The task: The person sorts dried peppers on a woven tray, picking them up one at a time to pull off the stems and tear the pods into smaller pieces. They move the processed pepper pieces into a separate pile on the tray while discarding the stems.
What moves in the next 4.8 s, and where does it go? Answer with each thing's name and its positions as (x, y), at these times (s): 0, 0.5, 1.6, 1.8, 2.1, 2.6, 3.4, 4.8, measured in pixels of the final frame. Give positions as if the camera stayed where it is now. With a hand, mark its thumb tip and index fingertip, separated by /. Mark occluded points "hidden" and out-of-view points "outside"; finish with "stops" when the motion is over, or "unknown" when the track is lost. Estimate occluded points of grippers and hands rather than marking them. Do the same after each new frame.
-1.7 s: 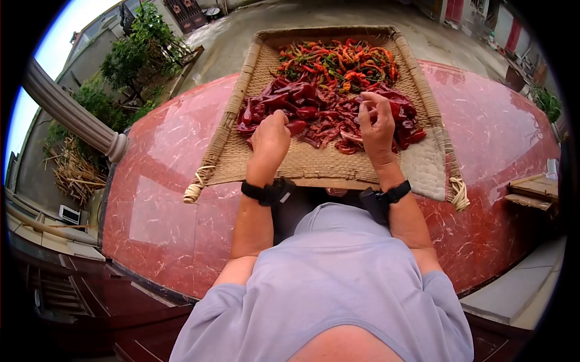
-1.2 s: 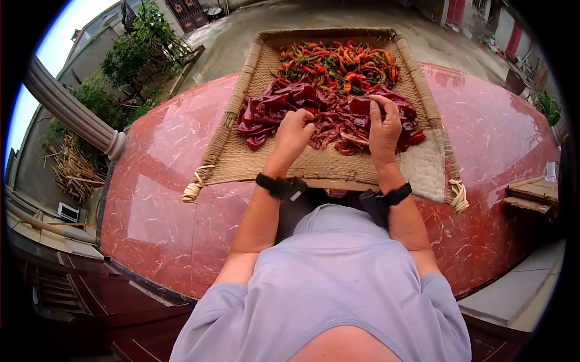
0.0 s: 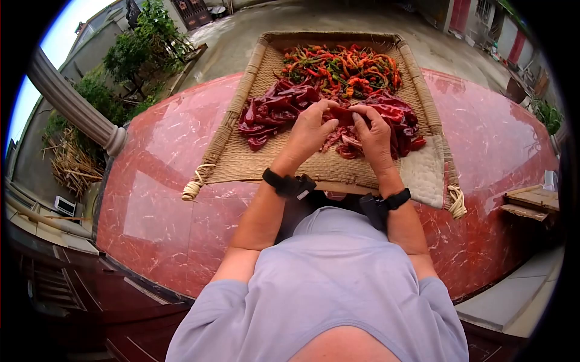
dark red dried pepper: (342, 114) (388, 110) hidden hidden hidden hidden hidden hidden
dark red dried pepper: (257, 142) (253, 125) (340, 116) (375, 107) (389, 110) hidden hidden hidden
left hand: (336, 120)/(335, 108) (261, 138)/(261, 129) (329, 127)/(327, 117) (302, 123)/(300, 112) (300, 115)/(305, 106) (309, 107)/(303, 108) (329, 128)/(331, 118) (316, 127)/(315, 126)
right hand: (355, 114)/(353, 108) (391, 112)/(393, 102) (355, 111)/(353, 106) (388, 104)/(388, 100) (397, 113)/(399, 106) (374, 112)/(375, 103) (392, 106)/(399, 92) unknown

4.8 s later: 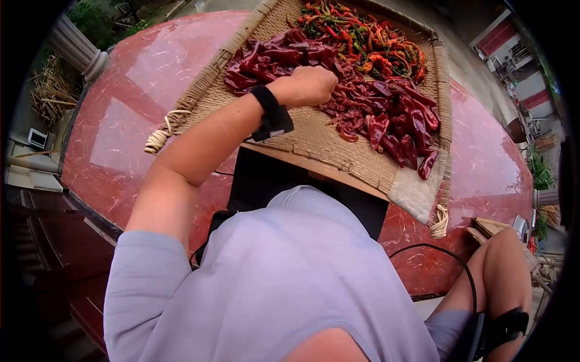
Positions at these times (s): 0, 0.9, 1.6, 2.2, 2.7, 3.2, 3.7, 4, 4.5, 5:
broad dark red dried pepper: hidden hidden hidden hidden (341, 35) (374, 40) (379, 55) (420, 83) hidden hidden
long dark red dried pepper: hidden hidden hidden hidden hidden (322, 35) (322, 35) (323, 34) (378, 56) (434, 86)
left hand: (321, 95)/(321, 93) (325, 64)/(333, 52) (338, 82)/(350, 62) (340, 63)/(345, 55) (334, 44)/(331, 38) (374, 35)/(367, 40) (369, 50)/(366, 49) (320, 55)/(323, 40) (354, 58)/(354, 58) (351, 72)/(346, 63)
right hand: outside (433, 142)/(421, 132) (408, 89)/(402, 91) (403, 82)/(398, 86) (440, 100)/(431, 106) unknown

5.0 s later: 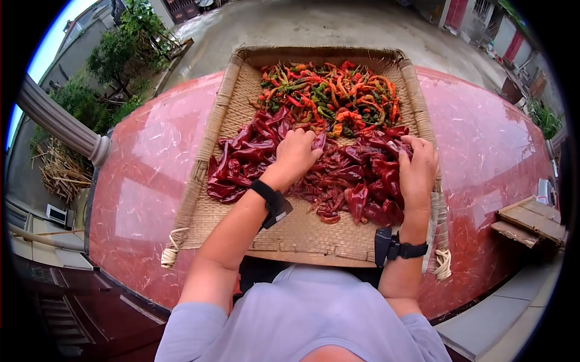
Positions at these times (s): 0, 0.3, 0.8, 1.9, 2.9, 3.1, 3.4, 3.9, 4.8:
dark red dried pepper: (319, 141) (308, 132) (358, 153) hidden hidden hidden hidden hidden hidden
dark red dried pepper: hidden hidden hidden (341, 161) (407, 148) hidden hidden hidden hidden
dark red dried pepper: hidden hidden hidden hidden (294, 133) (279, 121) (345, 160) (411, 150) hidden
left hand: (318, 150)/(311, 140) (315, 146)/(309, 141) (312, 153)/(309, 143) (333, 162)/(338, 147) (287, 138)/(294, 124) (286, 136)/(291, 129) (331, 169)/(339, 159) (267, 151)/(276, 129) (283, 149)/(280, 132)
right hand: (404, 148)/(406, 138) (395, 149)/(398, 138) (372, 157)/(369, 148) (357, 151)/(360, 128) (406, 149)/(407, 139) (400, 149)/(401, 140) (353, 164)/(357, 148) (409, 152)/(421, 141) (382, 150)/(386, 137)

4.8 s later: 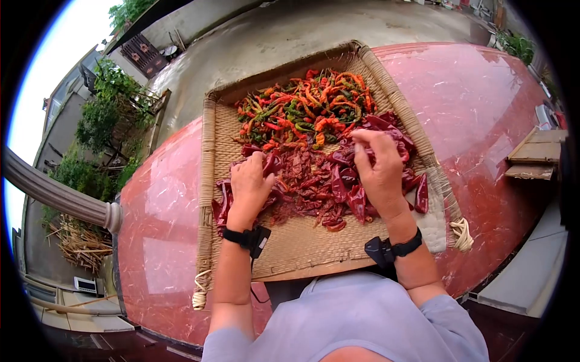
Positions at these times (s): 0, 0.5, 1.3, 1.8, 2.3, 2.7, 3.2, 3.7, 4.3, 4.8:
slender red dried pepper: (268, 164) (294, 162) (302, 170) (286, 183) hidden hidden hidden hidden hidden hidden
dark red dried pepper: hidden hidden hidden hidden hidden (264, 159) (252, 167) (310, 134) hidden hidden
dark red dried pepper: hidden hidden hidden (248, 152) (248, 152) (248, 152) (248, 152) (248, 152) (247, 153) (281, 163)
left hand: (272, 175)/(264, 161) (295, 172)/(294, 169) (299, 181)/(300, 171) (264, 170)/(283, 175) (262, 170)/(267, 166) (258, 175)/(265, 185) (253, 171)/(254, 169) (277, 174)/(277, 170) (279, 173)/(278, 169) (269, 172)/(274, 170)
right hand: (357, 149)/(356, 134) (321, 176)/(315, 171) (320, 158)/(316, 140) (304, 186)/(299, 177) (319, 150)/(310, 148) (264, 161)/(258, 150) (268, 173)/(264, 165) (318, 128)/(315, 119) (253, 152)/(243, 144) (284, 166)/(287, 149)

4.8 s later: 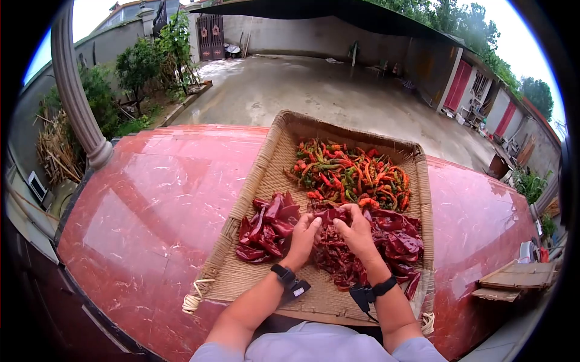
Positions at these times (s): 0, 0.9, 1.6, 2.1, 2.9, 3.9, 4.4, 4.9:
dark red dried pepper: hidden (297, 210) (343, 224) hidden hidden hidden hidden hidden
dark red dried pepper: hidden hidden hidden (300, 208) (333, 228) hidden hidden hidden
curved dark red dried pepper: hidden hidden hidden hidden hidden (286, 206) (340, 228) (398, 212)
left hand: (317, 218)/(319, 218) (296, 211)/(292, 200) (334, 205)/(338, 212) (291, 212)/(297, 206) (329, 213)/(326, 209) (280, 201)/(292, 190) (347, 234)/(348, 218) (327, 233)/(331, 228)
right hand: (336, 220)/(343, 207) (364, 236)/(369, 223) (347, 236)/(343, 229) (364, 231)/(356, 222) (347, 235)/(340, 227) (366, 231)/(352, 226) (348, 234)/(341, 228) (391, 221)/(378, 214)

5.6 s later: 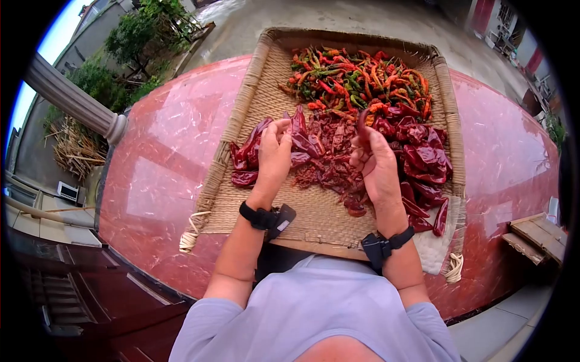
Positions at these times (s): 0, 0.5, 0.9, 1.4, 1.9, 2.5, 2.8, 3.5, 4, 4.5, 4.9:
long dark red dried pepper: hidden (289, 124) (318, 144) (411, 114) hidden hidden hidden hidden hidden hidden hidden
small red dried pepper: hidden hidden hidden (321, 142) (336, 142) hidden hidden hidden hidden hidden hidden
large pointed red dried pepper: (299, 121) (299, 121) (299, 121) (299, 121) (299, 121) (304, 120) (304, 115) (319, 133) (356, 116) (337, 141) hidden
left hand: (286, 134)/(288, 120) (295, 150)/(306, 140) (319, 143)/(315, 138) (315, 144)/(320, 130) (337, 148)/(332, 146) (303, 130)/(297, 117) (307, 126)/(288, 103) (326, 140)/(318, 133) (315, 144)/(314, 135) (308, 140)/(306, 132) (305, 167)/(305, 148)
right hand: (379, 137)/(362, 132) (363, 141)/(350, 134) (336, 153)/(334, 142) (401, 132)/(384, 121) (346, 150)/(344, 139) (404, 132)/(387, 121) (373, 140)/(362, 130) (343, 150)/(338, 143) (375, 139)/(368, 132) (352, 147)/(348, 140) (374, 140)/(362, 131)

